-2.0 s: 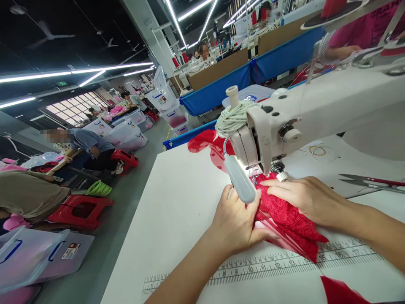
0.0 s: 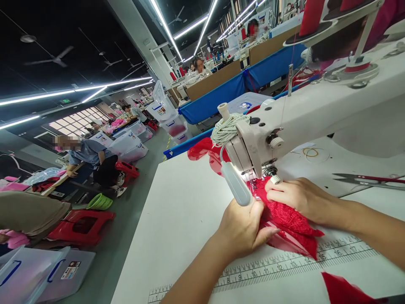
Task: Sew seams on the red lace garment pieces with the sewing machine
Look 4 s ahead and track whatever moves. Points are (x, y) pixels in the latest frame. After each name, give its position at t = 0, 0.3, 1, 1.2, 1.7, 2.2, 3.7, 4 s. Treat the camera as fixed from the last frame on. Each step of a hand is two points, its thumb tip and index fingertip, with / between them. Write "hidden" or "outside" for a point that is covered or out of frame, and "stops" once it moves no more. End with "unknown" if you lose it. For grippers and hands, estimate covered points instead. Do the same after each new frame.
left hand: (283, 235)/(263, 212) (293, 249)/(266, 203) (292, 245)/(264, 201) (290, 243)/(263, 200) (285, 238)/(260, 198) (286, 233)/(258, 194) (287, 234)/(262, 199) (287, 232)/(261, 199)

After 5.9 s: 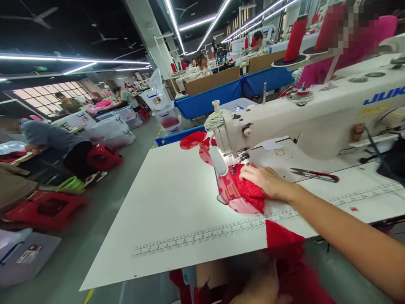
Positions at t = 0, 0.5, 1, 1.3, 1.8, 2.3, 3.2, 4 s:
red lace and mesh garment piece: (244, 189) (241, 189) (242, 192) (244, 190) (243, 189) (243, 175) (245, 176) (245, 171)
plain red fabric cup piece: (285, 247) (277, 247) (265, 249) (256, 249) (256, 249) (246, 232) (248, 231) (249, 228)
right hand: (251, 183)/(243, 184) (249, 183)/(243, 184) (249, 186)/(242, 185) (252, 192)/(242, 186) (251, 188)/(248, 192) (246, 175)/(252, 185) (247, 175)/(246, 172) (255, 172)/(250, 170)

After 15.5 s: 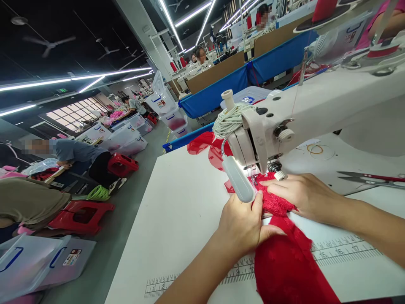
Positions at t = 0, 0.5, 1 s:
red lace and mesh garment piece: (271, 198) (272, 198) (266, 186)
left hand: (291, 234)/(260, 196) (281, 224)/(259, 189) (246, 198)/(260, 190)
right hand: (276, 199)/(277, 201) (280, 200)/(274, 196) (269, 186)/(282, 197)

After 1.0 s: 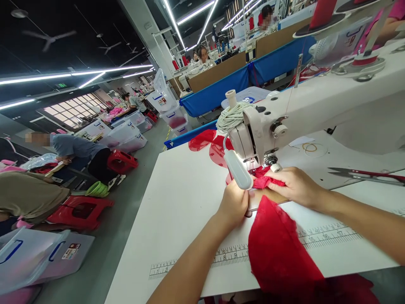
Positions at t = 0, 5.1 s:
red lace and mesh garment piece: (263, 179) (265, 189)
plain red fabric cup piece: (278, 249) (274, 235)
left hand: (244, 190)/(257, 183) (280, 218)/(259, 188)
right hand: (266, 179)/(278, 189) (271, 191)/(263, 192)

